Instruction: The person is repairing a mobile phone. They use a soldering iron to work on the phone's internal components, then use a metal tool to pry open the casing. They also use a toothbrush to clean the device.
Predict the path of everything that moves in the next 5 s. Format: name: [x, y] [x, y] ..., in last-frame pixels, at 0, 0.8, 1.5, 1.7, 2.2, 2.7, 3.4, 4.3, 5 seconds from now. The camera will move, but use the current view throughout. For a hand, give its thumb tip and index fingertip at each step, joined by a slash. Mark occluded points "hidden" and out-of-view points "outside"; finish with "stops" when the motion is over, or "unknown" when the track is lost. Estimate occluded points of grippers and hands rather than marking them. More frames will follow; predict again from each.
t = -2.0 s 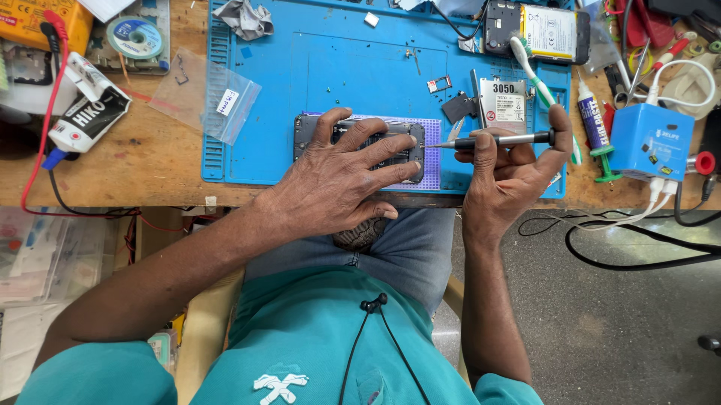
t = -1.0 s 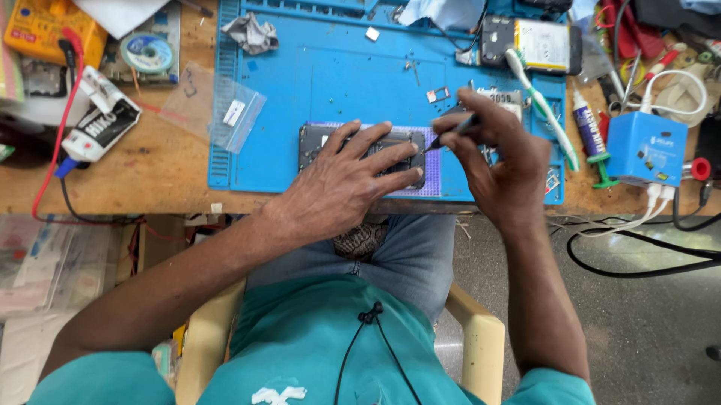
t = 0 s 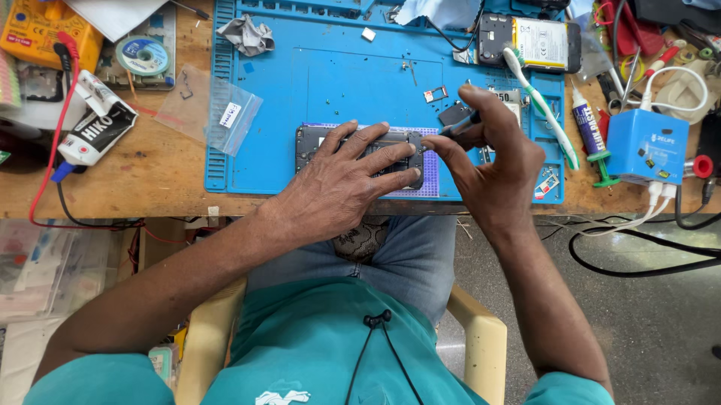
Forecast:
silver and black precision screwdriver: [454, 129] [458, 127] [395, 66] [387, 57] [500, 95] [481, 139] [477, 142] [438, 139] [440, 131]
left hand: [370, 193]/[416, 174] [375, 190]/[416, 174] [281, 140]/[272, 115] [278, 141]/[268, 115] [324, 175]/[319, 148] [348, 180]/[341, 141] [352, 185]/[348, 140] [355, 197]/[348, 132] [354, 195]/[348, 132]
right hand: [434, 137]/[469, 88] [435, 139]/[479, 88] [384, 71]/[424, 18] [376, 62]/[406, 7] [466, 93]/[550, 55] [466, 134]/[535, 109] [467, 136]/[538, 112] [435, 147]/[462, 107] [430, 136]/[462, 93]

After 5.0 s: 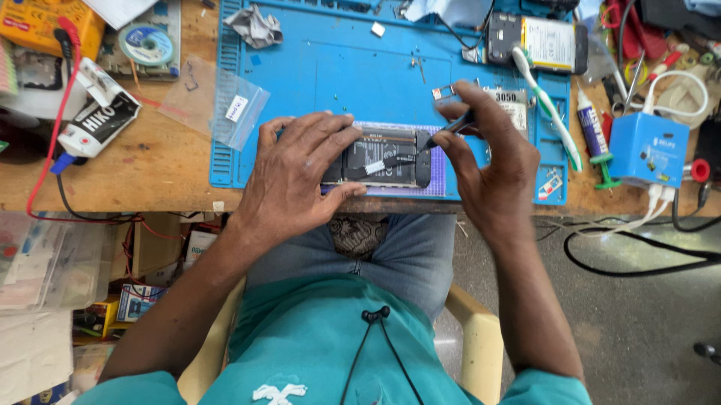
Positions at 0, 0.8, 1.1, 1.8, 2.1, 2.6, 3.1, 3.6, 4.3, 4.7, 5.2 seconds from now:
silver and black precision screwdriver: [448, 129] [455, 132] [445, 134] [443, 133] [448, 132] [400, 68] [397, 72] [452, 103] [505, 152] [467, 102] [454, 104]
left hand: [360, 191]/[356, 128] [356, 193]/[355, 131] [357, 192]/[355, 131] [358, 196]/[355, 133] [360, 194]/[356, 133] [306, 147]/[284, 82] [296, 141]/[287, 85] [383, 134]/[370, 119] [390, 122]/[390, 122] [370, 98]/[368, 98] [369, 97]/[366, 96]
right hand: [438, 134]/[472, 92] [426, 133]/[462, 92] [424, 144]/[456, 94] [418, 144]/[450, 96] [425, 141]/[453, 97] [393, 70]/[433, 20] [387, 71]/[427, 20] [442, 98]/[518, 63] [492, 146]/[569, 131] [454, 99]/[520, 66] [442, 98]/[502, 65]

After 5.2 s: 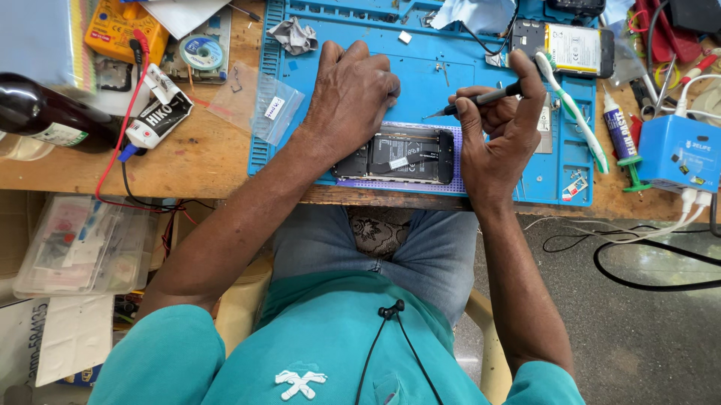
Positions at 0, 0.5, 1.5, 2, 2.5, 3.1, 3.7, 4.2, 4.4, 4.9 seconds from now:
silver and black precision screwdriver: [473, 102] [520, 153] [518, 153] [490, 150] hidden hidden hidden [539, 130] [495, 85] [447, 70]
left hand: [393, 99]/[390, 98] [426, 190]/[437, 138] [422, 189]/[442, 147] [423, 189]/[441, 147] [386, 178]/[408, 146] [361, 165]/[382, 132] [384, 152]/[388, 100] outside outside/[19, 282] [144, 231]/[115, 98]
right hand: [461, 98]/[518, 65] [512, 142]/[586, 128] [505, 146]/[576, 128] [465, 149]/[502, 111] [439, 165]/[468, 123] [442, 144]/[474, 101] [453, 149]/[501, 113] [503, 139]/[550, 112] [477, 89]/[559, 41] [433, 71]/[486, 20]

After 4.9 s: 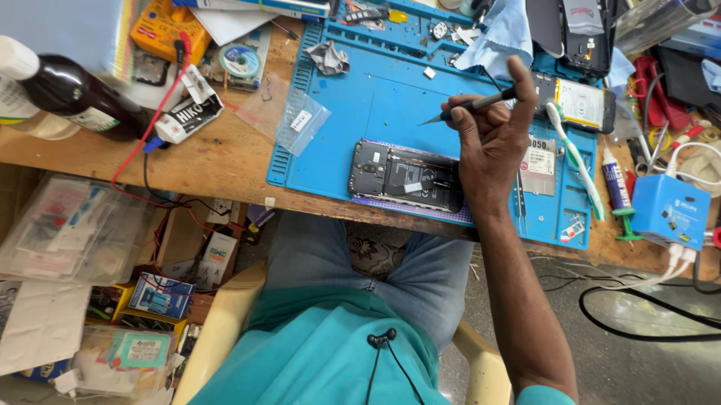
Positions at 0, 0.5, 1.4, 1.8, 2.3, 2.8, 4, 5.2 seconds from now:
silver and black precision screwdriver: [470, 108] [532, 160] hidden hidden hidden [505, 150] stops
left hand: [183, 221]/[180, 91] [247, 251]/[226, 26] unknown
right hand: [455, 107]/[513, 69] [518, 154]/[589, 138] [484, 161]/[528, 138] [455, 196]/[494, 164] [473, 167]/[520, 134] [502, 146]/[565, 124] [490, 143]/[550, 115] [491, 144]/[554, 120]

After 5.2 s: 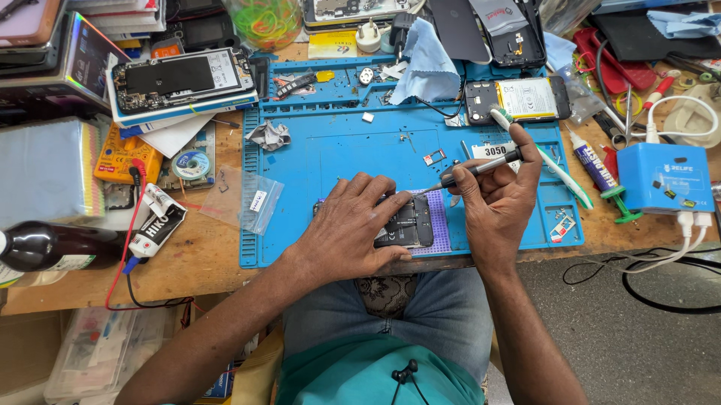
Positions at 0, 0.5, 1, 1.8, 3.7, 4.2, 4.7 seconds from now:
silver and black precision screwdriver: [469, 172] [470, 172] [475, 173] [450, 179] hidden hidden hidden
right hand: [458, 170]/[513, 129] [456, 170]/[511, 128] [462, 170]/[517, 132] [435, 185]/[465, 141] unknown

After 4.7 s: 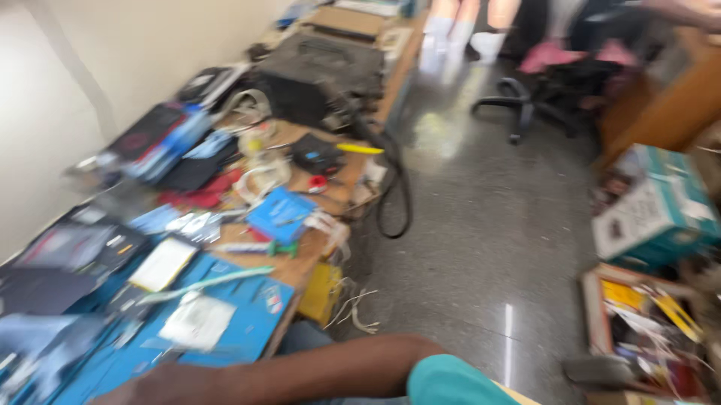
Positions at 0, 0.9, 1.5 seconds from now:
left hand: [208, 396]/[170, 349] outside outside
right hand: outside outside/[70, 386] outside

